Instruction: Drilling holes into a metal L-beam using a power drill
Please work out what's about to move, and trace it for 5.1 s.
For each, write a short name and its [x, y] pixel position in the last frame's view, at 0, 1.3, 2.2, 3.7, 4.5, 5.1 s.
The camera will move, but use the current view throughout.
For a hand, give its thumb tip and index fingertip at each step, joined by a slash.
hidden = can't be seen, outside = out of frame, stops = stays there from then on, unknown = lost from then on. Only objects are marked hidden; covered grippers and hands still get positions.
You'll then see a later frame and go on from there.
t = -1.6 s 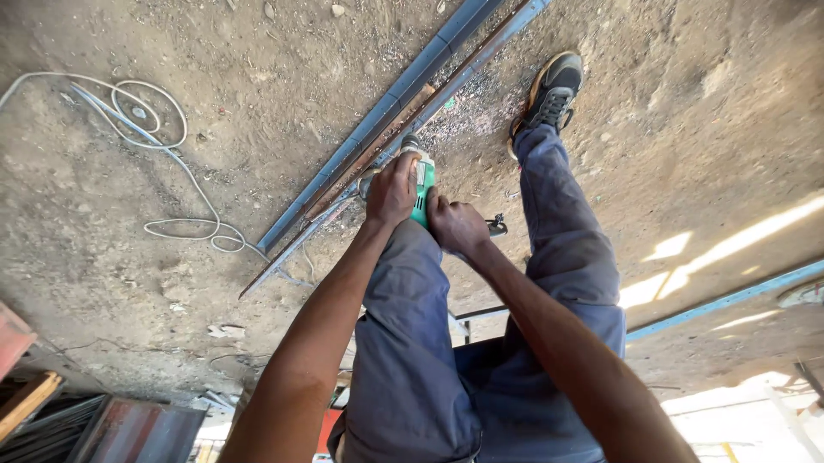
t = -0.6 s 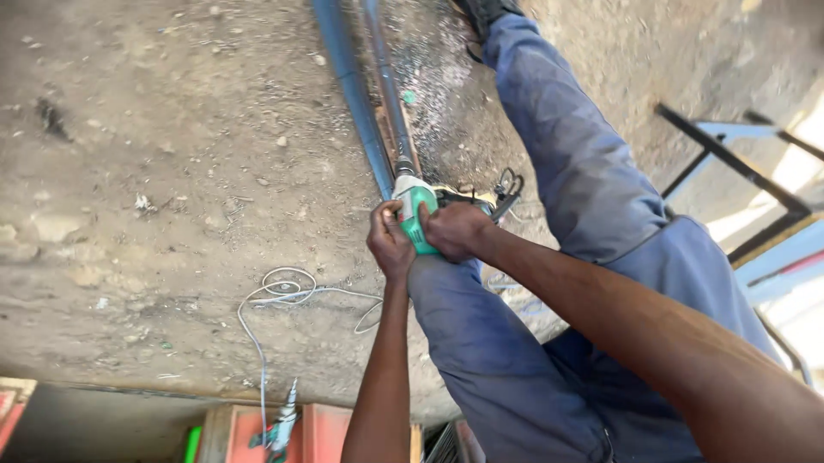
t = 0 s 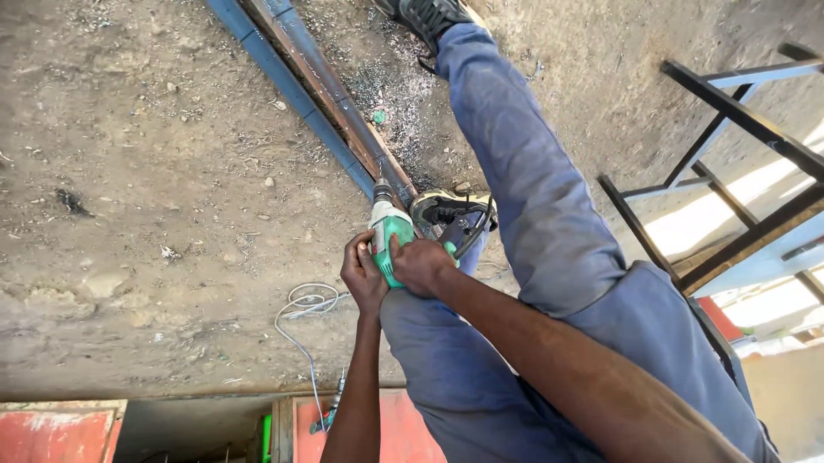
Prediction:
green power drill: [391, 234] [392, 247] [381, 250] [390, 244] stops
left hand: [358, 246]/[369, 235] [377, 266]/[389, 257] [370, 263]/[381, 253] [382, 260]/[385, 252] [386, 252]/[388, 247] [381, 252]/[385, 246]
right hand: [413, 266]/[405, 242] [438, 260]/[418, 235] [419, 268]/[412, 247] [443, 254]/[412, 222] [442, 252]/[410, 220] [433, 258]/[405, 222]

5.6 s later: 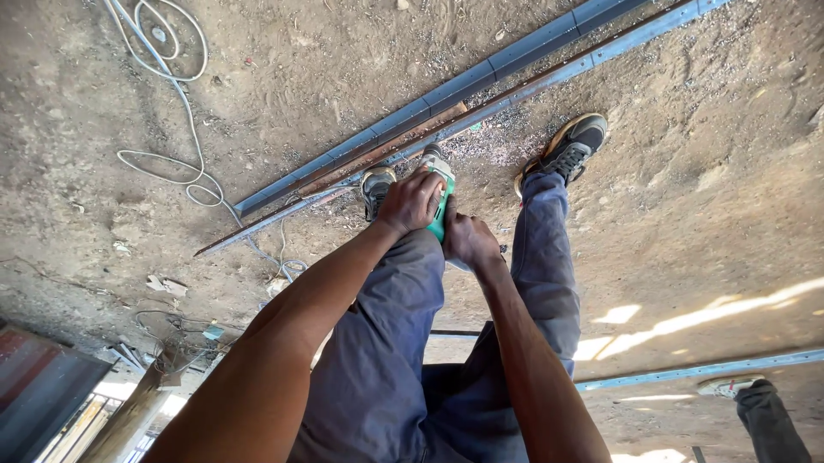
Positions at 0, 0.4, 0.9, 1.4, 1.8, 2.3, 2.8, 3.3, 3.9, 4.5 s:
left hand: [441, 186]/[440, 187] [441, 184]/[441, 185] [441, 184]/[441, 185] [443, 184]/[442, 185] [442, 184]/[442, 183] [443, 186]/[441, 187] [432, 182]/[434, 184] [429, 183]/[432, 183] stops

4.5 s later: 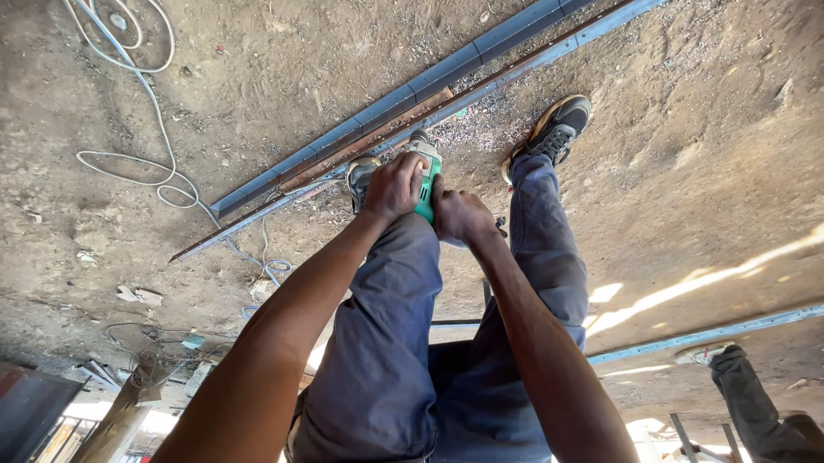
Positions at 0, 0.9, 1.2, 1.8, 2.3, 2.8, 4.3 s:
green power drill: [426, 174] [408, 206] [435, 211] [448, 196] stops
left hand: [420, 166]/[425, 166] [457, 180]/[399, 151] [467, 184]/[421, 166] [482, 170]/[438, 154] [476, 177]/[435, 154] stops
right hand: [439, 216]/[443, 177] [424, 248]/[432, 205] [451, 259]/[457, 210] [455, 235]/[464, 189] [457, 236]/[463, 188] [457, 240]/[463, 192] [458, 242]/[459, 193]

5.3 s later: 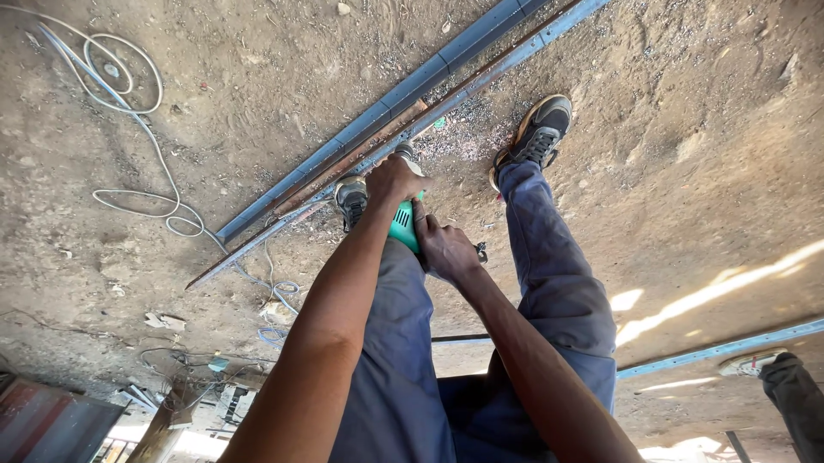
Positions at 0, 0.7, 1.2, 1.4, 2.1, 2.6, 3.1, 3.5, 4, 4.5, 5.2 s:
green power drill: [406, 211] [408, 205] [410, 205] [407, 201] [401, 194] [399, 202] [397, 185] [403, 177] [404, 182] [400, 182] [394, 183]
left hand: [435, 183]/[395, 168] [440, 180]/[399, 166] [440, 177]/[397, 163] [439, 175]/[396, 161] [432, 176]/[404, 164] [441, 179]/[402, 161] [430, 179]/[378, 151] [431, 181]/[389, 152] [435, 179]/[390, 158] [431, 179]/[386, 159] [421, 178]/[378, 157]
right hand: [428, 249]/[421, 214] [431, 237]/[429, 224] [435, 235]/[430, 211] [430, 233]/[426, 212] [416, 231]/[423, 184] [415, 237]/[418, 222] [400, 224]/[408, 192] [398, 215]/[411, 183] [406, 222]/[415, 185] [405, 222]/[414, 195] [403, 219]/[411, 196]

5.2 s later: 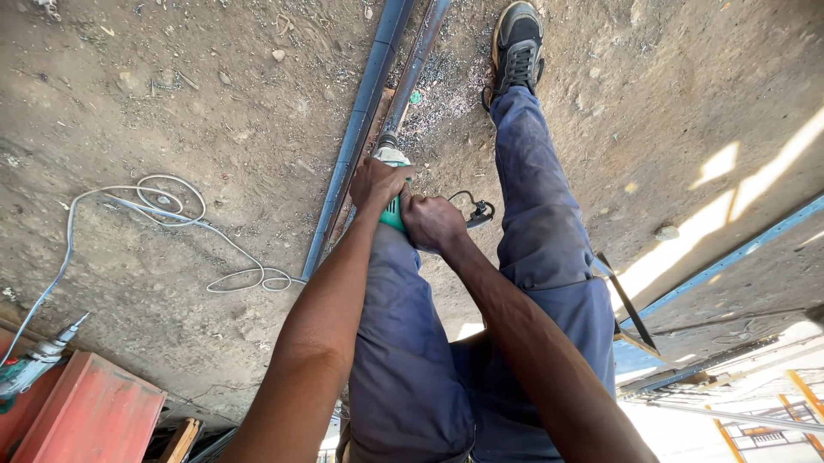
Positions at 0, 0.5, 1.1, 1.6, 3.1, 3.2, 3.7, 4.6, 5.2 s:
green power drill: [394, 188] [392, 187] [395, 189] [398, 188] [396, 186] [397, 186] [397, 186] [403, 197] [457, 282]
left hand: [415, 171]/[374, 170] [420, 172]/[374, 170] [419, 173]/[379, 171] [422, 174]/[381, 174] [416, 168]/[378, 169] [417, 168]/[378, 168] [420, 168]/[379, 170] [424, 185]/[380, 178] [469, 280]/[428, 274]
right hand: [414, 218]/[411, 194] [409, 222]/[409, 200] [415, 222]/[414, 201] [419, 221]/[420, 206] [419, 213]/[414, 181] [416, 214]/[414, 182] [417, 213]/[416, 190] [429, 226]/[421, 205] [500, 329]/[484, 299]

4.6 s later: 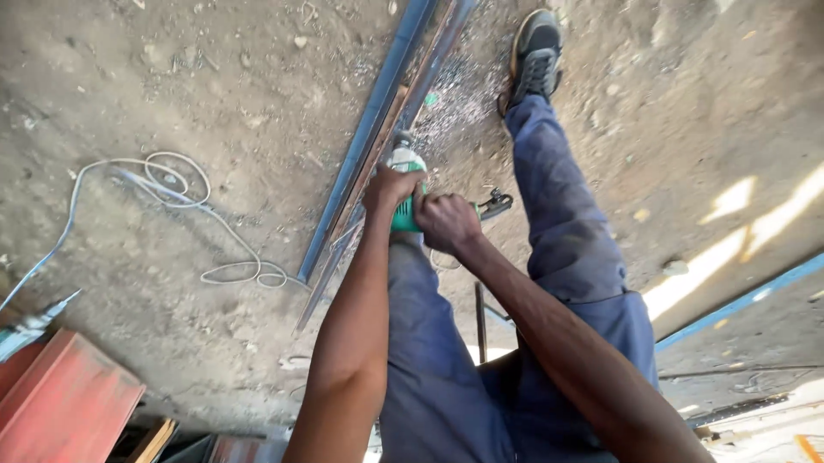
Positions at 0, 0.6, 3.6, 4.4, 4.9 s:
green power drill: [407, 189] [454, 282] [437, 303] [422, 306] [413, 312]
blue metal L-beam with drilled holes: [404, 126] [404, 126] [446, 73] [375, 163] [375, 163]
blue metal L-beam with line marks: [367, 129] [367, 129] [367, 129] [360, 130] [366, 111]
left hand: [429, 177]/[386, 170] [466, 281]/[425, 272] [424, 294]/[426, 288] [410, 291]/[411, 290] [401, 300]/[405, 298]
right hand: [430, 221]/[424, 198] [495, 338]/[481, 303] [470, 17]/[476, 19] [400, 134]/[389, 123] [388, 103]/[388, 95]

